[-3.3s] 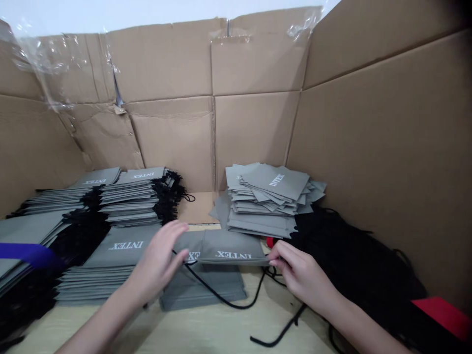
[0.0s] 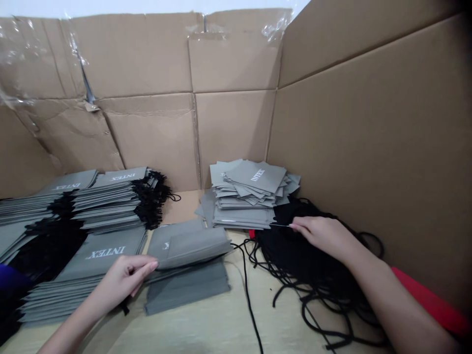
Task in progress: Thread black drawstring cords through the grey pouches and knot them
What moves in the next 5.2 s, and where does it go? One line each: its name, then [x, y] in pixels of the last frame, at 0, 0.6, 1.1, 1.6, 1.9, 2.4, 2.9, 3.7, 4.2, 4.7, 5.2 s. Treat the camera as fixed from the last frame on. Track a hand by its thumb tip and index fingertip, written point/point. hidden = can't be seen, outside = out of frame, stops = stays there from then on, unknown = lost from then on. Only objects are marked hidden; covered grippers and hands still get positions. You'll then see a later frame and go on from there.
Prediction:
grey INTEX pouch: [192, 247] [184, 249] [172, 259] [154, 273] [160, 264] [185, 246] [183, 249] [182, 250] [195, 239] [190, 245] [202, 279]
black drawstring cord: [246, 275] [237, 280] [199, 295] [132, 321] [145, 305] [112, 322] [106, 324] [102, 325] [88, 300] [83, 325] [160, 262]
long metal threading needle: [277, 225] [250, 233] [266, 243] stops
left hand: [158, 264]/[144, 283] [135, 260]/[142, 259] unknown
right hand: [295, 225]/[302, 235] [270, 234]/[260, 232] [242, 271]/[229, 258] [165, 325]/[162, 264] [175, 276]/[166, 263] [197, 227]/[194, 226] [198, 226]/[201, 219] [195, 229]/[194, 228] [213, 212]/[212, 212] [218, 258]/[209, 252] [237, 289]/[218, 262]

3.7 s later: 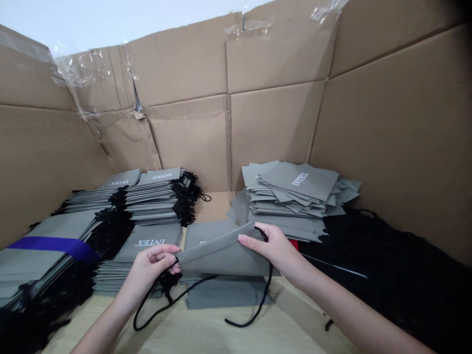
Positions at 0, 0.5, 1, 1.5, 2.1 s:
grey INTEX pouch: [223, 254] [234, 244] [233, 250] [240, 286] [215, 265]
black drawstring cord: [156, 313] [142, 286] [138, 307] [198, 261] [255, 298]
long metal threading needle: [322, 262] [322, 262] [322, 262] [322, 262] [291, 234]
left hand: [178, 255]/[178, 253] [159, 240]/[156, 238] [164, 244]/[171, 238] [207, 302]/[220, 282] [189, 274]/[198, 263]
right hand: [238, 235]/[234, 233] [254, 218]/[250, 217] [265, 269]/[255, 262] [288, 308]/[263, 273] [274, 238]/[258, 232]

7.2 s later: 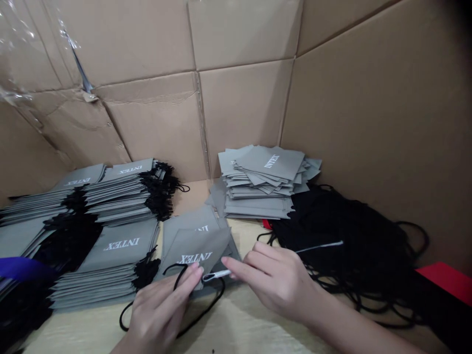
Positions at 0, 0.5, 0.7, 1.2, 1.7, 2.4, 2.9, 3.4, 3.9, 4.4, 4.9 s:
grey INTEX pouch: [199, 256] [200, 255] [197, 254] [199, 254] [207, 246] [208, 244] [194, 236] [206, 247] [215, 242] [232, 241] [230, 243]
black drawstring cord: [206, 311] [207, 309] [205, 309] [223, 316] [228, 295] [239, 279] [165, 291] [159, 299] [137, 293] [164, 276] [164, 295]
long metal threading needle: [277, 259] [287, 262] [290, 268] [294, 263] [255, 242] [249, 231] [243, 225] [207, 251] [212, 236] [231, 252] [230, 252]
left hand: [182, 290]/[199, 271] [185, 288]/[202, 271] [190, 290]/[208, 273] [206, 281]/[215, 269] [215, 261]/[221, 256] [203, 252]/[205, 242] [160, 235]/[164, 239] [175, 251]/[178, 249] [154, 239]/[154, 228] [165, 242]/[174, 239] [196, 245]/[197, 252]
right hand: [238, 269]/[226, 261] [242, 270]/[228, 266] [235, 280]/[225, 272] [239, 270]/[245, 278] [263, 239]/[253, 241] [267, 227]/[259, 236] [273, 223]/[263, 232] [241, 240]/[237, 237] [244, 233]/[247, 241] [257, 237]/[265, 245] [258, 239]/[264, 246]

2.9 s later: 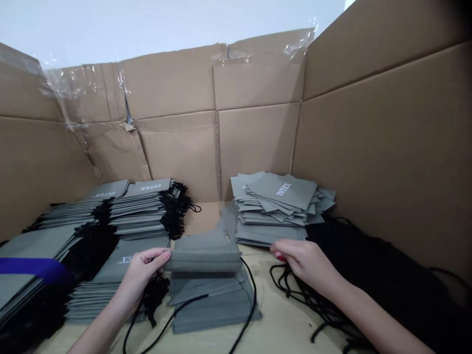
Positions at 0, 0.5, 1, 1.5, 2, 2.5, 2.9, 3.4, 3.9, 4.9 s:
grey INTEX pouch: [205, 258] [216, 272] [226, 267] [243, 269] [240, 270] [240, 265] [240, 266] [240, 266] [239, 265] [217, 270]
black drawstring cord: [173, 315] [168, 323] [145, 314] [174, 297] [171, 319] [178, 307] [177, 305] [185, 299] [186, 277] [281, 314]
long metal threading needle: [254, 253] [218, 276] [222, 261] [241, 281] [240, 281] [239, 270] [240, 271] [239, 273] [244, 269] [265, 265]
left hand: [174, 253]/[176, 258] [187, 271]/[188, 271] [167, 256]/[166, 245] [178, 261]/[186, 259] [206, 268]/[207, 277] [199, 272]/[202, 270] [193, 271]/[201, 269] [195, 279]/[204, 271] [177, 253]/[177, 259] [199, 285]/[188, 301]
right hand: [285, 253]/[275, 262] [252, 268]/[248, 264] [255, 260]/[258, 270] [269, 267]/[277, 277] [269, 270]/[276, 279] [269, 265]/[278, 273] [268, 265]/[278, 274] [267, 266]/[278, 274] [266, 263]/[275, 273] [279, 259]/[267, 267]

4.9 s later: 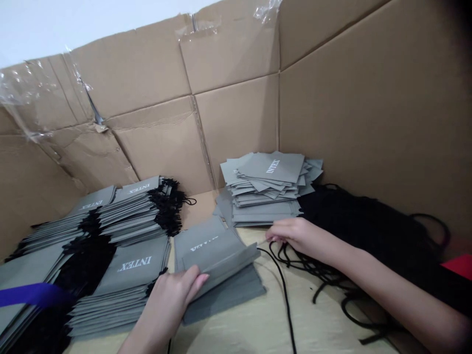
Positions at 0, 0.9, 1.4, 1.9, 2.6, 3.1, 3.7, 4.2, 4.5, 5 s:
grey INTEX pouch: [218, 258] [200, 255] [209, 256] [207, 256] [208, 257] [210, 258] [218, 259] [219, 262] [219, 269] [213, 268]
black drawstring cord: [284, 285] [266, 287] [278, 295] [272, 295] [284, 302] [262, 257] [283, 297] [271, 293] [264, 294] [258, 292]
long metal threading needle: [264, 243] [254, 233] [276, 229] [289, 234] [291, 228] [284, 239] [287, 255] [281, 253] stops
left hand: [202, 276]/[194, 292] [182, 275]/[176, 289] [184, 282]/[181, 294] [183, 280]/[179, 291] [184, 279]/[178, 293] [187, 278]/[185, 285] [207, 286]/[223, 268] [224, 276]/[220, 289] [219, 273]/[218, 285] [217, 274]/[214, 290]
right hand: [276, 235]/[266, 244] [271, 219]/[261, 206] [245, 251]/[248, 253] [252, 260]/[253, 259] [261, 253]/[252, 255] [267, 230]/[265, 246] [281, 269]/[278, 264] [271, 255]/[258, 266] [274, 250]/[256, 257] [273, 251]/[253, 258]

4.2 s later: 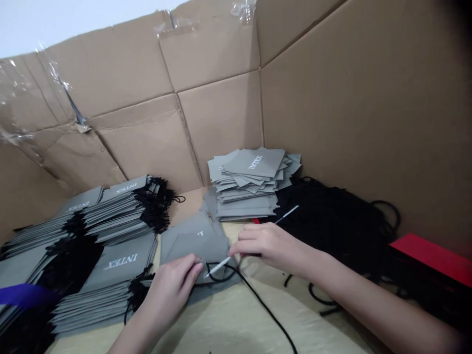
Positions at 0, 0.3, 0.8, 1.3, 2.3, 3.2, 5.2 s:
grey INTEX pouch: [198, 254] [196, 259] [190, 258] [190, 258] [190, 258] [189, 258] [189, 263]
black drawstring cord: [243, 278] [236, 279] [229, 278] [229, 278] [231, 280] [228, 278] [123, 321]
left hand: [200, 265]/[198, 278] [195, 263]/[195, 275] [192, 264]/[191, 278] [191, 264]/[188, 280] [192, 263]/[184, 282] [191, 264]/[186, 281] [206, 285]/[203, 294]

